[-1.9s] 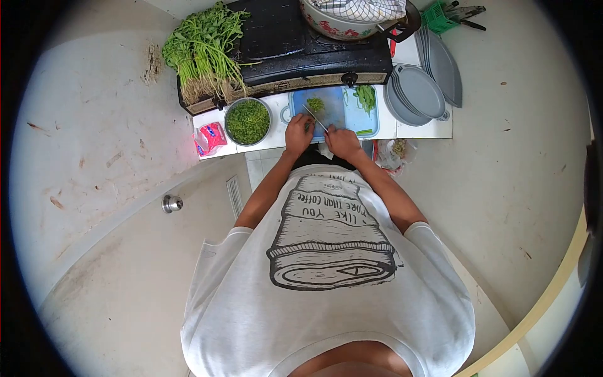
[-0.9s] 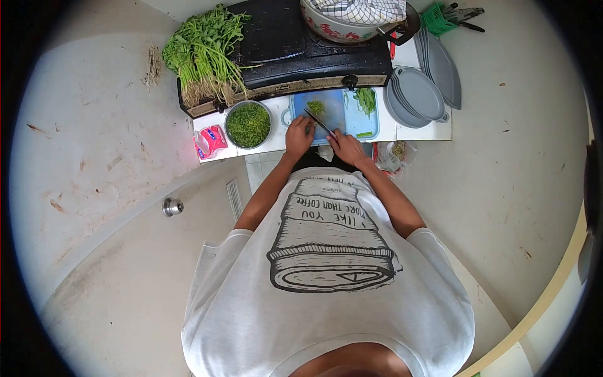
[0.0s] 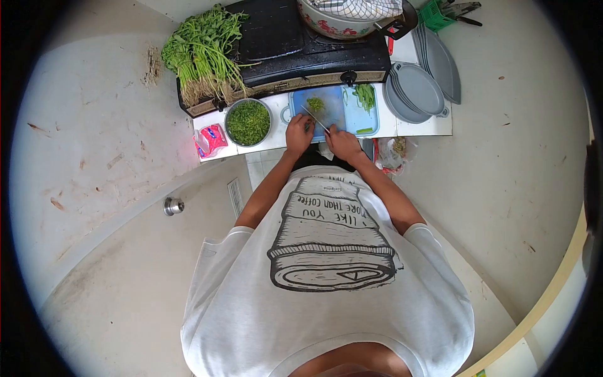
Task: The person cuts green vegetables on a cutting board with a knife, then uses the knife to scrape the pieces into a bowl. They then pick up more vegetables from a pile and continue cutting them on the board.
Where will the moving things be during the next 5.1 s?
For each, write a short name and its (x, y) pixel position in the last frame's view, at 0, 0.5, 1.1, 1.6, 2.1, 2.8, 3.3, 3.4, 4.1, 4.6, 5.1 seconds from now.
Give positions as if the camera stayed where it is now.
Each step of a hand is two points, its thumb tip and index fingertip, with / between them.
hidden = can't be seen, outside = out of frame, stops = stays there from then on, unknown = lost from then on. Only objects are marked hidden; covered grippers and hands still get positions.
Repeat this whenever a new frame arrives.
kitchen knife: (318, 123) (320, 123) (326, 125) (324, 127) (322, 126) (327, 128) (331, 126) (331, 122) (323, 124) stops
right hand: (326, 134)/(334, 132) (327, 137)/(336, 135) (332, 140)/(341, 140) (331, 142)/(339, 140) (330, 139)/(339, 139) (337, 140)/(344, 142) (341, 138)/(347, 140) (341, 133)/(347, 136) (335, 135)/(341, 133) (333, 133)/(340, 133) (329, 132)/(335, 132)

